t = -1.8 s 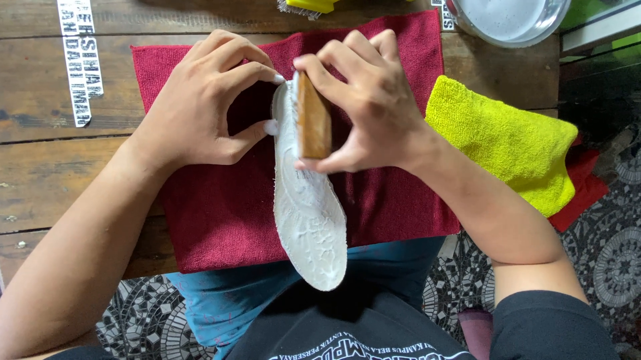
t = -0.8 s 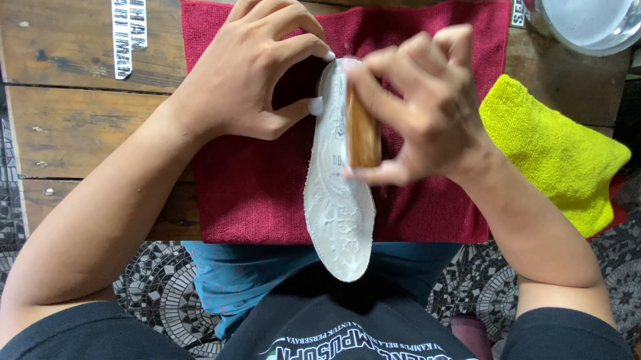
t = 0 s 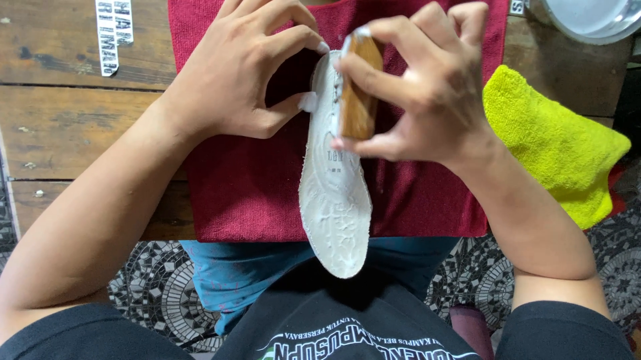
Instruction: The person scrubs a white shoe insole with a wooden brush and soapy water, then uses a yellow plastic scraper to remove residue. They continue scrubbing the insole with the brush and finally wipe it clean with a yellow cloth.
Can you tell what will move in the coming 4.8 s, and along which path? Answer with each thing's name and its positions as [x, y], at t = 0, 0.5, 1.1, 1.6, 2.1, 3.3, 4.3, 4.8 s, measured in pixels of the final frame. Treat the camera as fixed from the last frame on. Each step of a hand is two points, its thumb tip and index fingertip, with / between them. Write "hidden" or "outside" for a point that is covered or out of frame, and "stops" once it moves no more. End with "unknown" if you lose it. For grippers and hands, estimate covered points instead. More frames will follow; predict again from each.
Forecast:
wooden scrub brush: [357, 88] [367, 103] [332, 202] [312, 214] [312, 209] [358, 89] [347, 138] [344, 173]
right hand: [322, 161]/[333, 72] [325, 165]/[352, 91] [316, 244]/[317, 182] [301, 256]/[294, 200] [307, 253]/[292, 192] [322, 159]/[343, 84] [317, 186]/[335, 120] [315, 213]/[337, 146]

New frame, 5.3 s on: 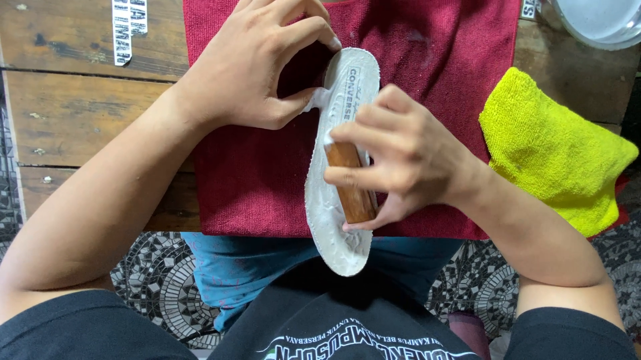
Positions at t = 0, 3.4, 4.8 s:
wooden scrub brush: [351, 183] [356, 131] [352, 125]
left hand: [311, 94]/[333, 49] [332, 65]/[334, 71] unknown
right hand: [336, 231]/[332, 168] [339, 184]/[328, 120] [333, 172]/[332, 107]

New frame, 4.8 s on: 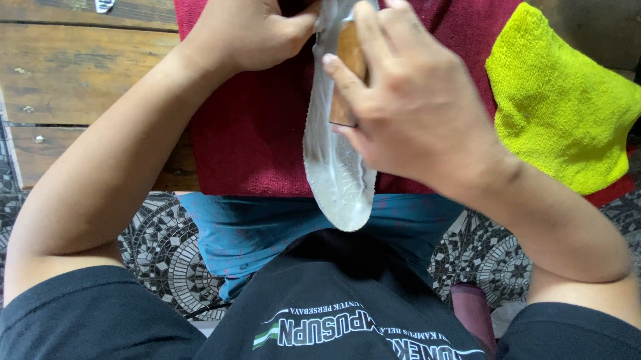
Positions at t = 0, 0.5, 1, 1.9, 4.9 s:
white shoe insole: hidden hidden [317, 98] [366, 91] [333, 105]
wooden scrub brush: [349, 72] [438, 71] [426, 72] outside [417, 14]
yellow microfiber cloth: [563, 100] [563, 100] [563, 100] [563, 100] [483, 52]
right hand: [331, 126]/[327, 51] [381, 118]/outside [440, 120]/outside [420, 34]/outside [360, 85]/[356, 91]

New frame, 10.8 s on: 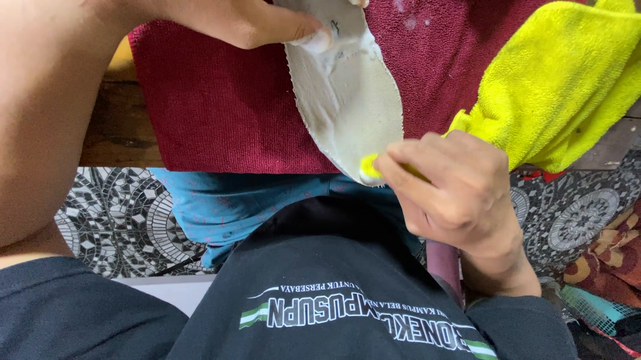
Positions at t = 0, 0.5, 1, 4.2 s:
yellow microfiber cloth: [556, 88] [551, 89] [560, 83] outside
right hand: [398, 154]/[383, 166] [537, 173]/[546, 145] [575, 106]/[586, 75] outside

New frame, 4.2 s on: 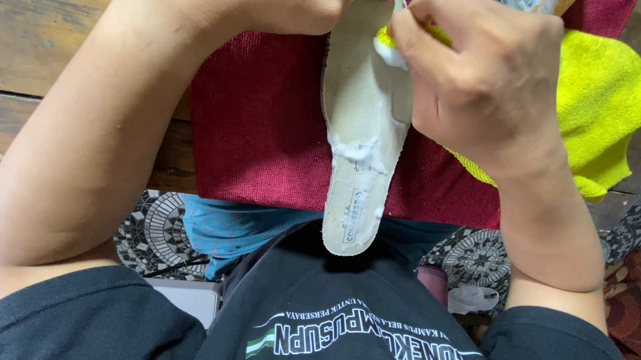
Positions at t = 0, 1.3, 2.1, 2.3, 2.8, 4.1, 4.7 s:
white shoe insole: hidden [363, 131] [363, 148] [363, 147] [362, 145] [361, 136] [359, 138]
yellow microfiber cloth: [576, 112] [609, 130] [621, 158] [619, 160] [602, 151] [597, 150] [595, 136]
right hand: [419, 21]/[401, 23] [419, 102]/[413, 109] [407, 80]/[414, 91] [399, 151]/[400, 155] [397, 59]/[396, 77] [370, 147]/[374, 157] [361, 158]/[357, 168]

